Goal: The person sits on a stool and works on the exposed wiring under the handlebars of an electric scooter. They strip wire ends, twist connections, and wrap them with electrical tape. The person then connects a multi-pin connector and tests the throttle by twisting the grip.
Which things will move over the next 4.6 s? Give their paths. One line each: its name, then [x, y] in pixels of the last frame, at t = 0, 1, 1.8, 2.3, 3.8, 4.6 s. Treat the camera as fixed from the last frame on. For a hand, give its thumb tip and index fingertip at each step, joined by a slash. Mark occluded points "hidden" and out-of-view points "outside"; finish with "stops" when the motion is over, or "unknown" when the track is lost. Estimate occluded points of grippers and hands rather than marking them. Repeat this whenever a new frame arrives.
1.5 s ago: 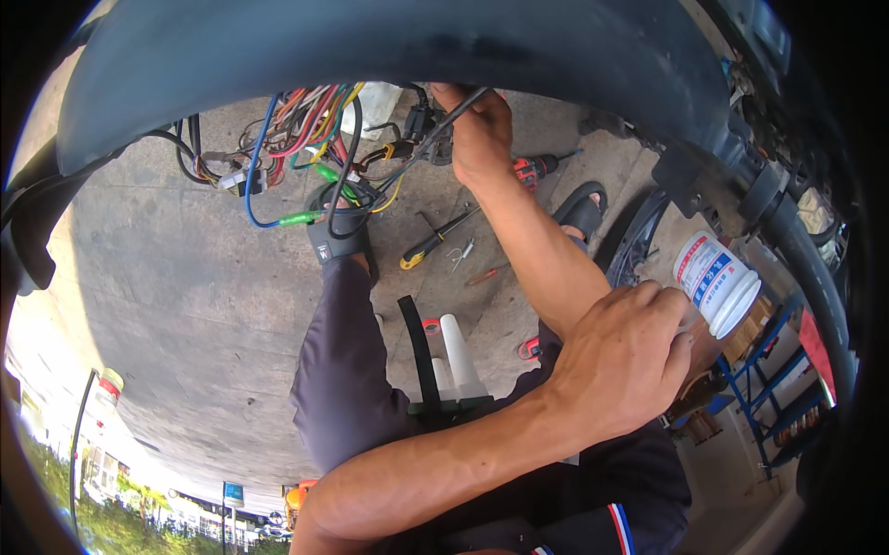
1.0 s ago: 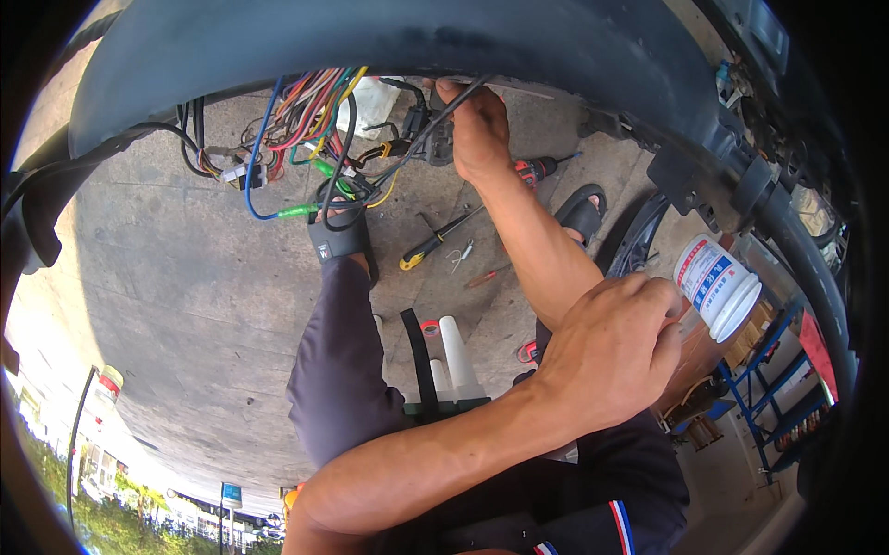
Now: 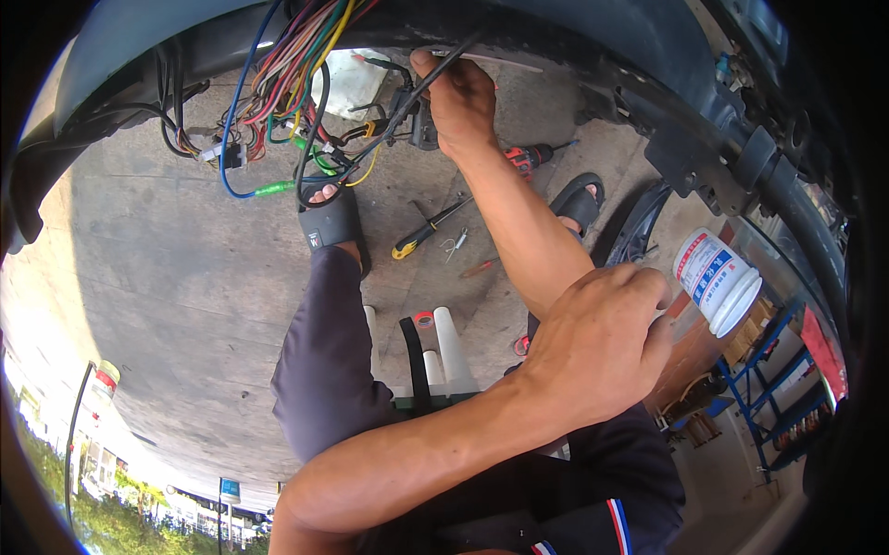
right hand: [411, 55]/[417, 58] [403, 66]/[417, 44] [408, 85]/[422, 53] [405, 82]/[437, 47] [423, 57]/[411, 54] [441, 69]/[441, 48]

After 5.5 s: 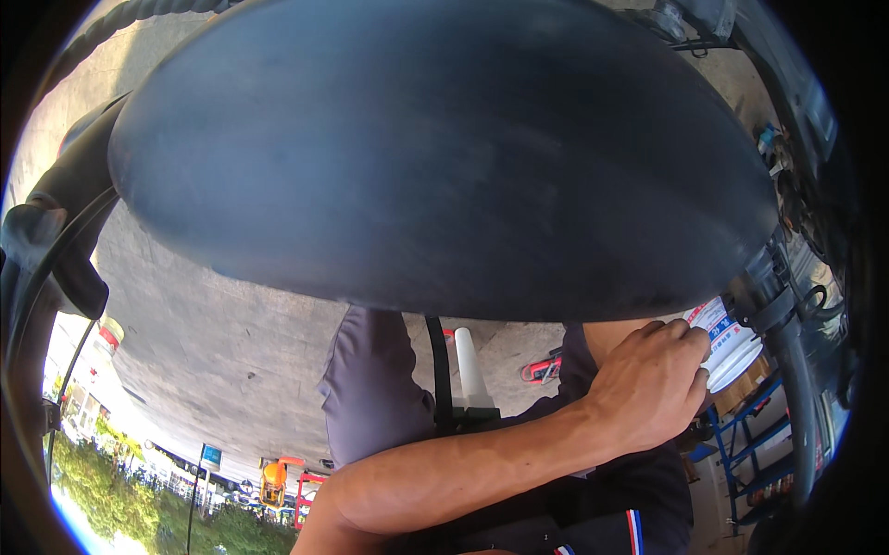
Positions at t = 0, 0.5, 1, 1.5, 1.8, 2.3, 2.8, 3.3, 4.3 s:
black cable with plug connector: hidden hidden hidden hidden hidden hidden [495, 128] [480, 116] [466, 103]
left hand: [694, 371]/[688, 358] [699, 370]/[695, 353] [699, 373]/[694, 358] [700, 374]/[695, 355] [698, 377]/[692, 362] [685, 379]/[681, 367] [667, 402]/[668, 386] [660, 407]/[660, 392] [651, 414]/[650, 402]
right hand: [508, 125]/[512, 101] [478, 113]/[489, 91] [471, 113]/[483, 91] [475, 114]/[487, 95] [486, 120]/[498, 103] [520, 136]/[533, 121] [510, 115]/[501, 113] [498, 106]/[500, 105] [488, 97]/[490, 91]

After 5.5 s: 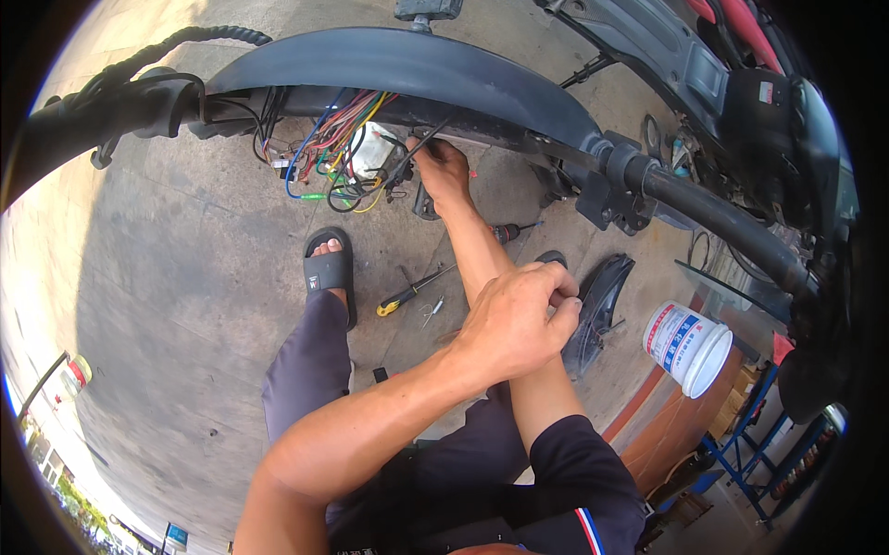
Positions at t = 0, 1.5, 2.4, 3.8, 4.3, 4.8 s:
left hand: [570, 304]/[564, 293] [355, 134]/[304, 92] [336, 119]/[311, 95] [314, 104]/[301, 98] [363, 191]/[344, 186] [348, 195]/[343, 192]
right hand: [412, 141]/[412, 145] [409, 222]/[409, 212] [455, 316]/[461, 287] [443, 308]/[451, 274] [446, 298]/[455, 265] [384, 192]/[387, 163]

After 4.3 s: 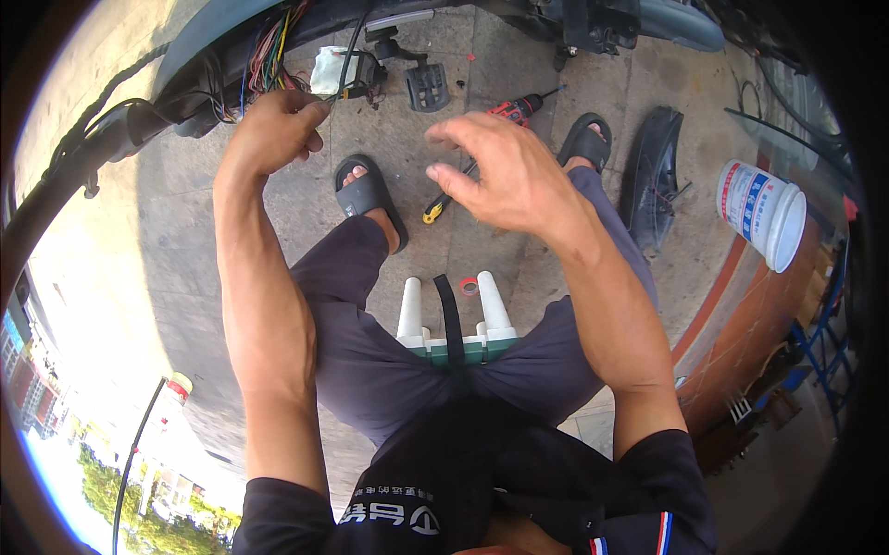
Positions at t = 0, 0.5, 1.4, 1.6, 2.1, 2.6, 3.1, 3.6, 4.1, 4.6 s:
bundle of multicolored wires: [274, 72] [274, 80] [294, 98] [292, 99] [287, 98] [274, 97] [275, 98] [273, 97] [289, 94] [282, 93]
left hand: [327, 105]/[318, 110] [309, 113]/[312, 115] [270, 84]/[259, 82] [255, 81]/[248, 78] [266, 77]/[287, 89] [270, 109]/[273, 109] [265, 98]/[269, 101] [252, 73]/[238, 66] [280, 67]/[261, 56] [268, 62]/[253, 59]
right hand: [438, 171]/[440, 136] [334, 95]/[339, 72] [374, 106]/[363, 107] [386, 104]/[367, 96] [367, 115]/[356, 107] [345, 146]/[345, 119] [348, 189]/[336, 132] [400, 166]/[391, 122] [459, 159]/[456, 117] [367, 79]/[363, 67]

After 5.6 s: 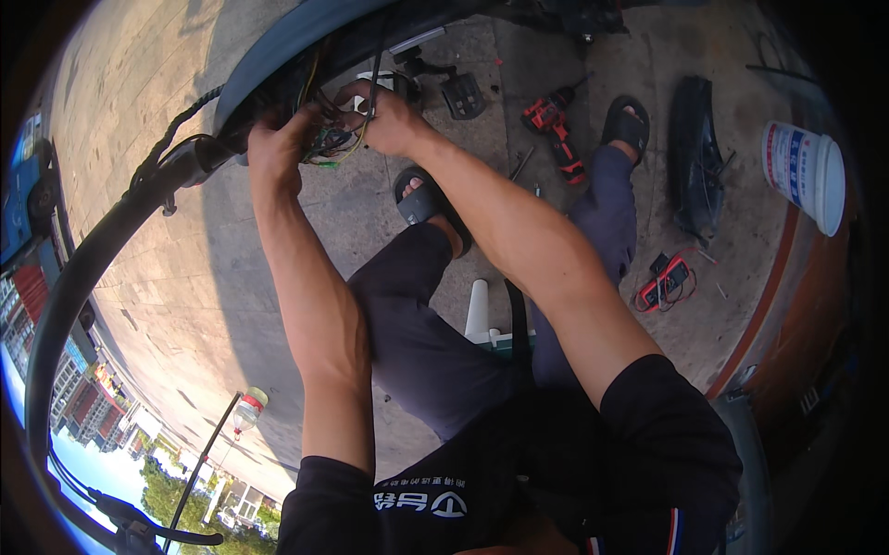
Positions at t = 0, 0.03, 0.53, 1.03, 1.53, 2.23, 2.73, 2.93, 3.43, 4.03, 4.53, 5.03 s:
bundle of multicolored wires: [326, 125] [326, 125] [324, 124] [336, 119] [337, 114] [332, 116] [325, 89] [323, 89] [309, 93] [308, 114] [308, 118] [302, 112]
black cable with plug connector: [358, 104] [357, 103] [353, 102] [376, 79] [383, 88] [381, 96] [376, 100] [369, 98] [345, 95] [348, 129] [340, 109] [327, 117]
left hand: [313, 104]/[304, 99] [313, 104]/[303, 99] [313, 114]/[300, 96] [320, 109]/[305, 97] [319, 113]/[299, 99] [311, 118]/[280, 99] [355, 116]/[353, 100] [348, 116]/[342, 103] [334, 112]/[326, 99] [331, 125]/[339, 140] [323, 134]/[342, 146] [312, 135]/[331, 142]
right hand: [335, 120]/[333, 101] [335, 120]/[332, 98] [333, 114]/[334, 105] [370, 76]/[365, 72] [394, 59]/[383, 63] [387, 68]/[366, 73] [381, 68]/[371, 68] [386, 68]/[383, 67] [361, 90]/[358, 72] [372, 144]/[365, 131] [338, 101]/[345, 94] [326, 114]/[333, 116]

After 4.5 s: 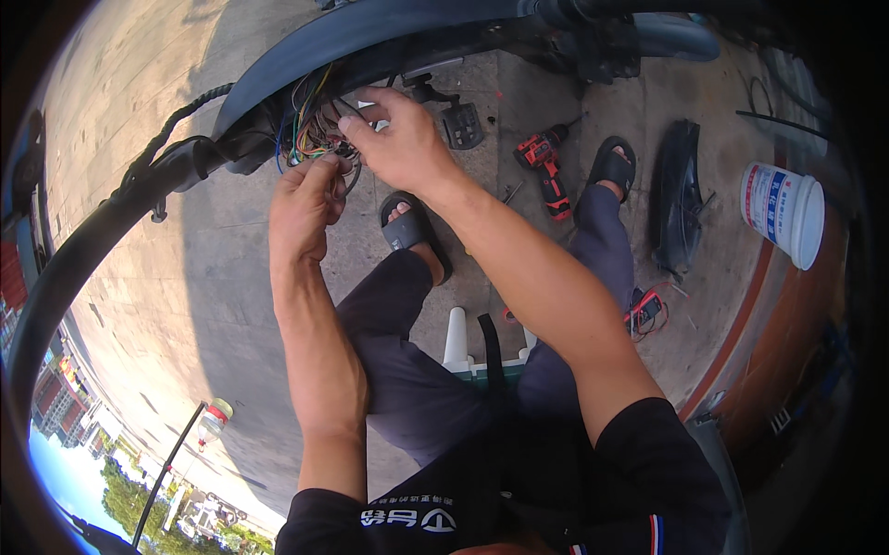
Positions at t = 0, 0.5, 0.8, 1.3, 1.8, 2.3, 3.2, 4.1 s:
bundle of multicolored wires: [314, 133] [307, 126] [303, 120] [304, 109] [324, 122] [319, 130] [302, 132] [325, 113]
black cable with plug connector: [347, 128] [334, 135] [327, 138] [307, 138] hidden hidden hidden [362, 148]
left hand: [328, 153]/[345, 167] [315, 151]/[332, 161] [309, 146]/[323, 157] [289, 121]/[303, 129] [316, 111]/[315, 115] [311, 86]/[298, 86] [303, 81]/[291, 74] [305, 127]/[308, 110]
right hand: [348, 120]/[354, 113] [334, 132]/[339, 135] [325, 138]/[329, 139] [313, 162]/[324, 159] [430, 262]/[430, 243] [488, 247]/[494, 229] [535, 248]/[537, 224] [361, 170]/[357, 152]

